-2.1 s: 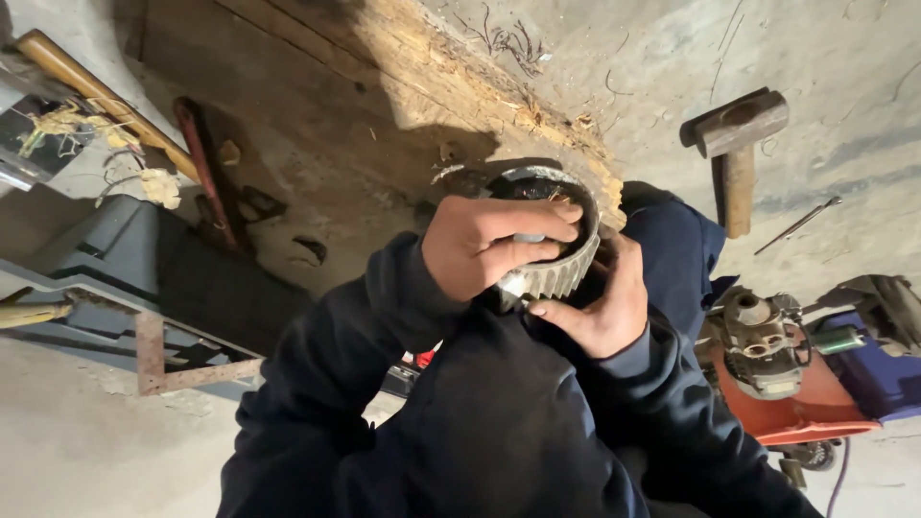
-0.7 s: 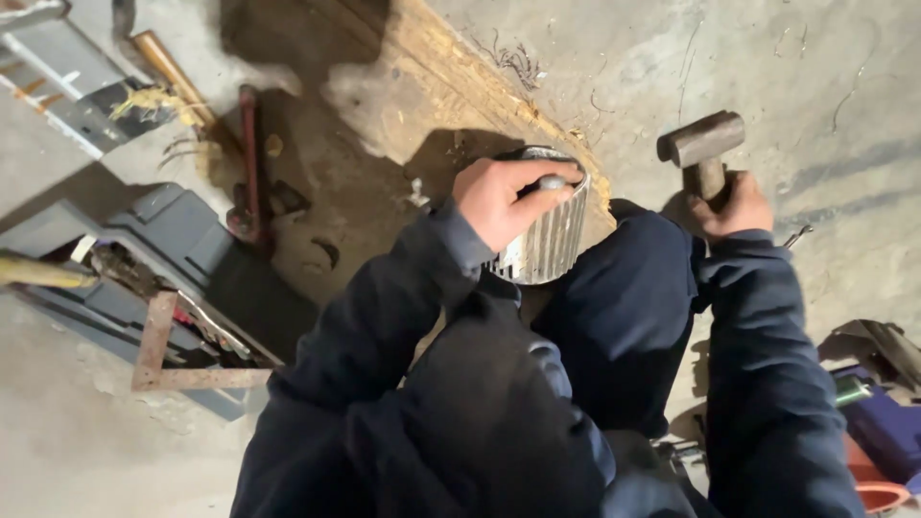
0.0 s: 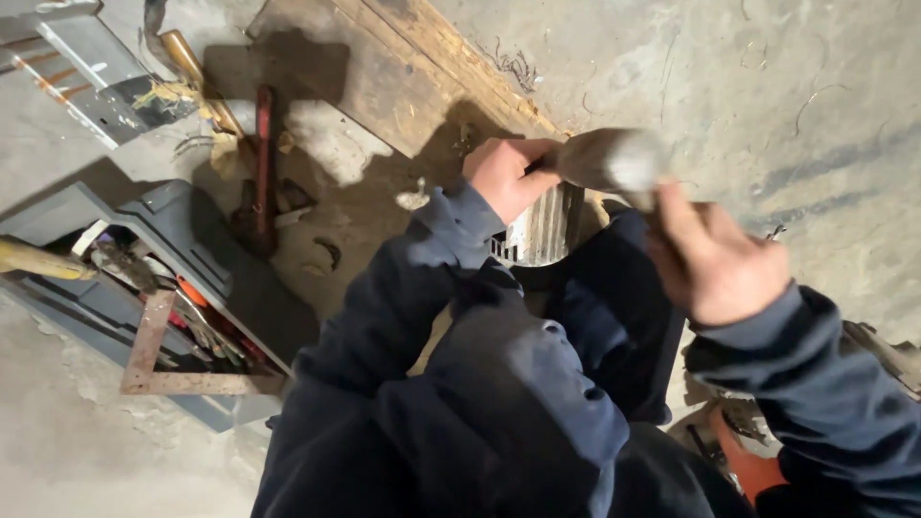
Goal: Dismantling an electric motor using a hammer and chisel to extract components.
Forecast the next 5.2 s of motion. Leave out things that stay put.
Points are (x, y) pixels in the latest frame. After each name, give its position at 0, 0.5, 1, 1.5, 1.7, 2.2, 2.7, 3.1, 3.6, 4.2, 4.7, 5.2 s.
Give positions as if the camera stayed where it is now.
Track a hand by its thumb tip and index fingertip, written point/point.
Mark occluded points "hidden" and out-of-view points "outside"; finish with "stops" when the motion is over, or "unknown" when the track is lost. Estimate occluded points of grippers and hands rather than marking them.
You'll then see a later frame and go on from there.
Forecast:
short-handled sledge hammer: (627, 176) (613, 166) (664, 151) (751, 150) (623, 174) (626, 188) (615, 177) (619, 191) (611, 204) (638, 203) (706, 205) (724, 182)
flat steel chisel: (535, 167) (537, 166) (554, 163) (542, 170) (544, 167) (546, 172) hidden hidden hidden (547, 198) (572, 152) (542, 129)
left hand: (566, 169)/(565, 152) (569, 168)/(565, 152) (572, 171)/(566, 159) (572, 175)/(569, 161) (568, 176)/(567, 162) (557, 182)/(566, 165) (566, 192)/(564, 182) (561, 191)/(564, 176) (554, 198)/(560, 176) (531, 208)/(552, 181) (576, 164)/(556, 151) (548, 133)/(545, 97)
right hand: (658, 237)/(673, 174) (645, 226)/(654, 162) (689, 220)/(705, 158) (722, 230)/(764, 165) (654, 233)/(662, 182) (627, 249)/(651, 208) (632, 239)/(658, 196) (634, 249)/(658, 212) (621, 255)/(645, 222) (638, 251)/(669, 212) (690, 237)/(683, 233) (715, 219)/(731, 217)

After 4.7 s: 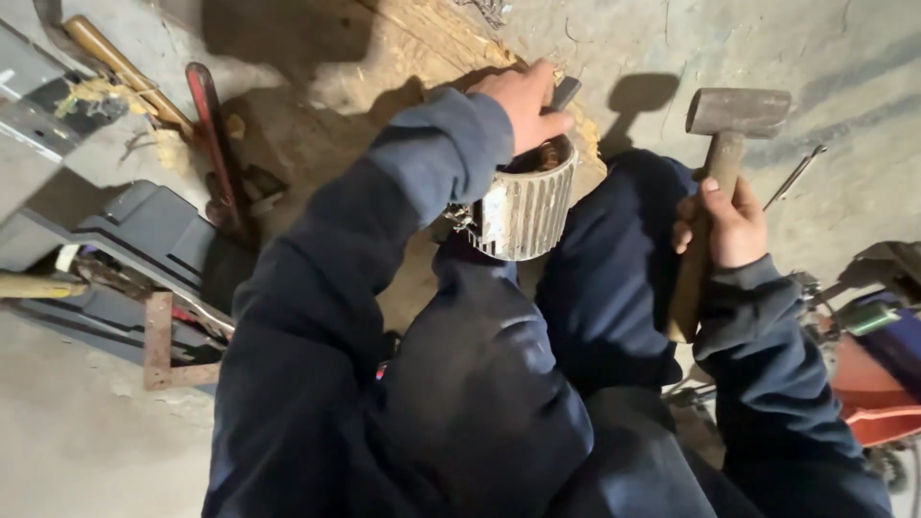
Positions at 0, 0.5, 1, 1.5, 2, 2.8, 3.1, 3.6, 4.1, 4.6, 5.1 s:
short-handled sledge hammer: (730, 141) (756, 100) (756, 110) stops
flat steel chisel: (563, 95) (517, 77) (532, 165) (383, 142) (379, 137) (375, 130) (371, 149) (298, 222) (416, 188) (439, 203) (439, 197)
finned aluminium motor housing: (521, 201) (542, 186) (550, 194) (445, 198) (403, 187) (453, 147) (449, 153) (458, 147) (475, 165) (462, 191) (458, 173)
left hand: (568, 110)/(544, 95) (524, 82)/(518, 34) (553, 165)/(543, 144) (377, 163)/(379, 149) (356, 197)/(330, 180) (380, 142)/(387, 119) (373, 155)/(391, 139) (310, 239)/(332, 202) (458, 182)/(413, 152) (492, 212)/(443, 184) (487, 196)/(445, 181)
right hand: (711, 180)/(702, 175) (745, 147)/(766, 142) (565, 213)/(585, 131) (475, 248)/(528, 155) (424, 267)/(461, 155) (484, 155)/(496, 85) (489, 163)/(492, 90) (485, 113)/(480, 50) (457, 149)/(466, 60) (468, 192)/(453, 92) (467, 213)/(477, 93)

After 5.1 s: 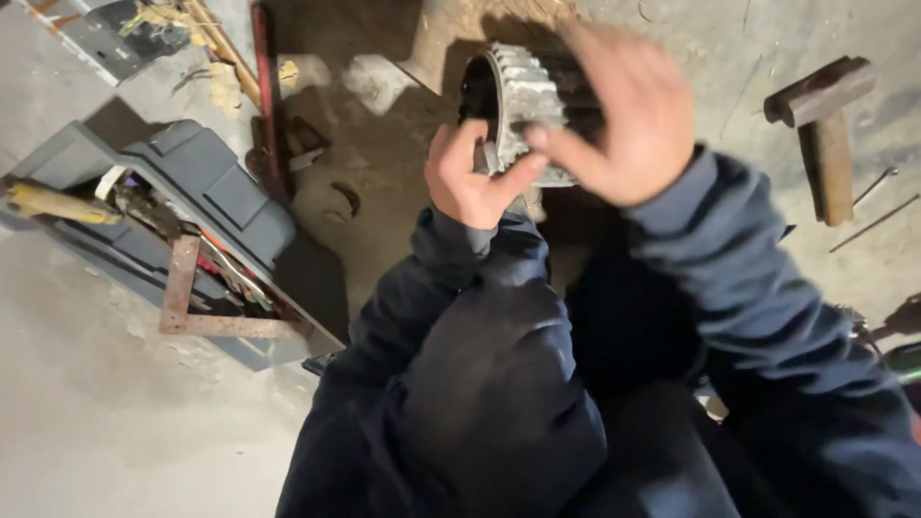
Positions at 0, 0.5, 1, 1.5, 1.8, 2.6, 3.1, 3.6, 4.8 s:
short-handled sledge hammer: (826, 118) (826, 118) (826, 118) (826, 118) (820, 120) outside outside (789, 58) (809, 65)
flat steel chisel: (488, 155) (394, 141) (399, 201) (483, 227) (534, 228) (525, 227) (504, 202) (324, 67) outside
finned aluminium motor housing: (521, 115) (543, 127) (525, 131) (515, 130) (515, 130) (515, 130) (515, 130) (515, 130) (549, 81)
left hand: (539, 160)/(497, 139) (414, 131)/(418, 105) (427, 182)/(455, 161) (540, 199)/(556, 184) (572, 195)/(584, 186) (586, 155)/(550, 165) (557, 146)/(542, 153) (385, 31)/(391, 23) outside
right hand: (519, 168)/(550, 38) (540, 197)/(578, 94) (573, 196)/(542, 102) (731, 135)/(796, 83) (777, 176)/(847, 154) (820, 292)/(857, 271) (909, 335)/outside (773, 119)/(816, 117) outside

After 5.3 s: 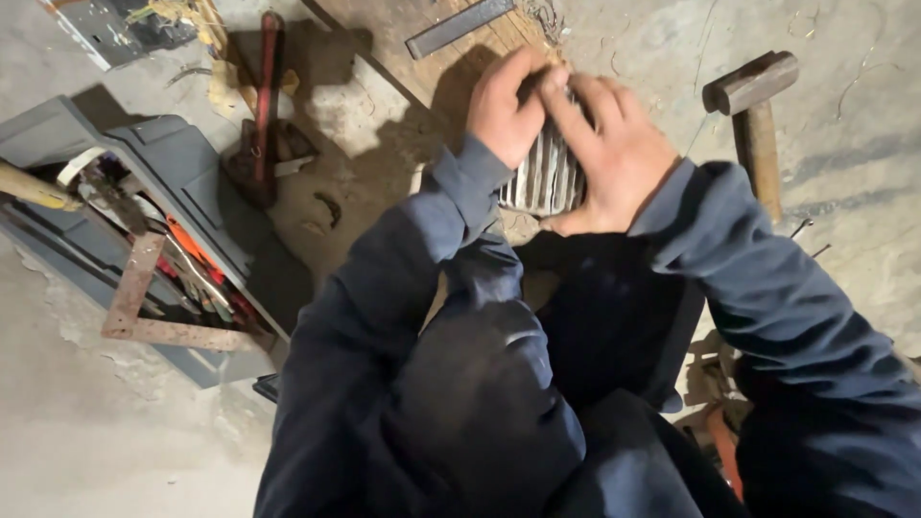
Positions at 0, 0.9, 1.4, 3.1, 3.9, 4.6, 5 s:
finned aluminium motor housing: (544, 161) (559, 204) (566, 213) hidden (675, 15) outside outside
curved aluminium housing fragment: hidden hidden hidden (610, 199) (737, 75) (783, 61) (783, 61)
left hand: (556, 71)/(545, 68) (561, 132)/(539, 109) (576, 134)/(572, 126) unknown
right hand: (547, 216)/(555, 77) (565, 247)/(584, 146) (564, 150)/(587, 149) (659, 170)/(655, 178) (819, 3)/(797, 41) (576, 68)/outside (595, 30)/outside

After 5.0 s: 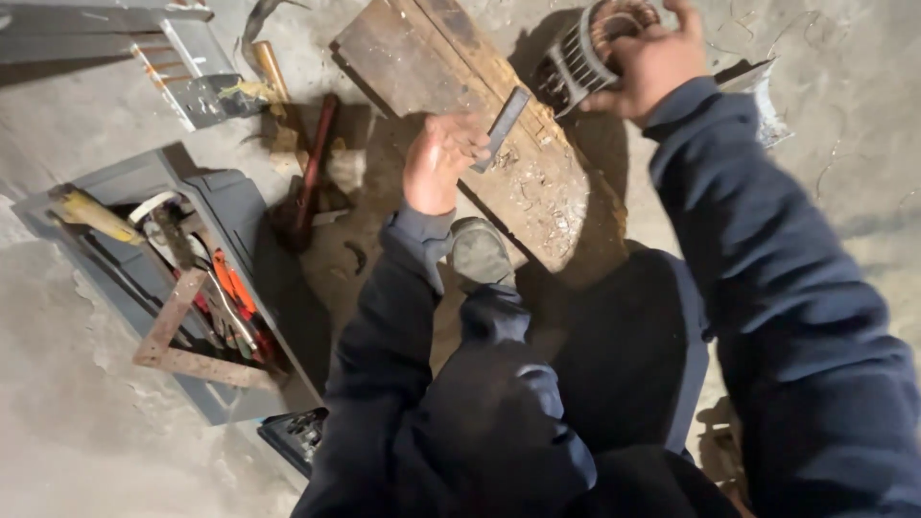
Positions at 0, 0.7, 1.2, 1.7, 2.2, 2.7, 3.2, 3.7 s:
finned aluminium motor housing: (593, 58) (577, 225) (587, 219) (594, 234) (594, 240) (597, 255) (591, 240) (592, 255)
stator core with copper windings: (616, 32) hidden hidden hidden hidden (563, 223) (552, 218) (563, 228)
left hand: (424, 127)/(465, 119) (525, 180)/(557, 177) (539, 178)/(556, 175) (567, 260)/(579, 180) (587, 256)/(569, 172) (582, 259)/(550, 188) (574, 257)/(537, 187) (574, 263)/(545, 197)
right hand: (588, 111)/(615, 58) (633, 210)/(601, 204) (546, 265)/(646, 194) (586, 285)/(646, 198) (582, 289)/(637, 213) (580, 308)/(651, 237) (573, 316)/(636, 200) (573, 298)/(591, 221)

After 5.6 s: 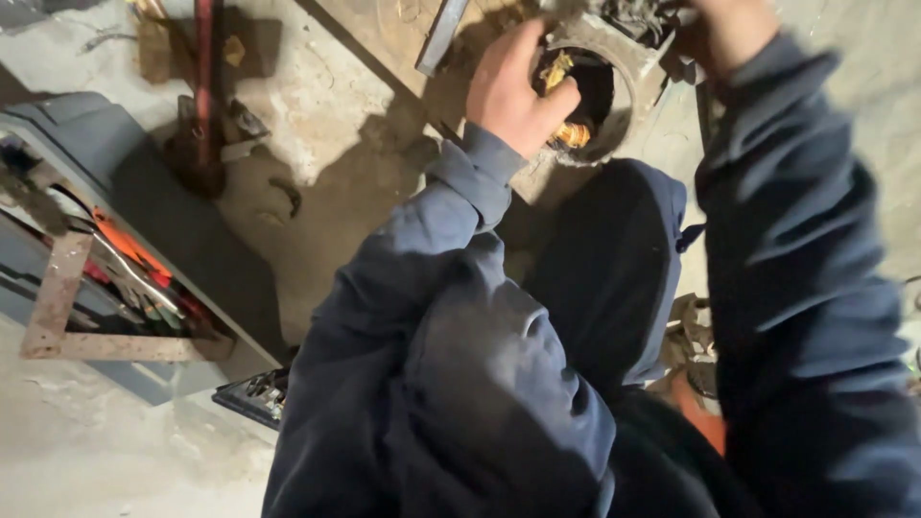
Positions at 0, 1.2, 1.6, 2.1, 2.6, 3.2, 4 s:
finned aluminium motor housing: (616, 50) hidden (633, 46) (625, 21) (633, 15) outside outside
stator core with copper windings: (564, 104) (603, 91) (613, 106) (618, 102) (627, 93) (633, 69) (556, 136)
left hand: (566, 84)/(539, 19) (633, 105)/(606, 35) (634, 102)/(610, 29) (638, 101)/(607, 38) (653, 75)/(609, 20) (646, 90)/outside (507, 186)/(496, 142)

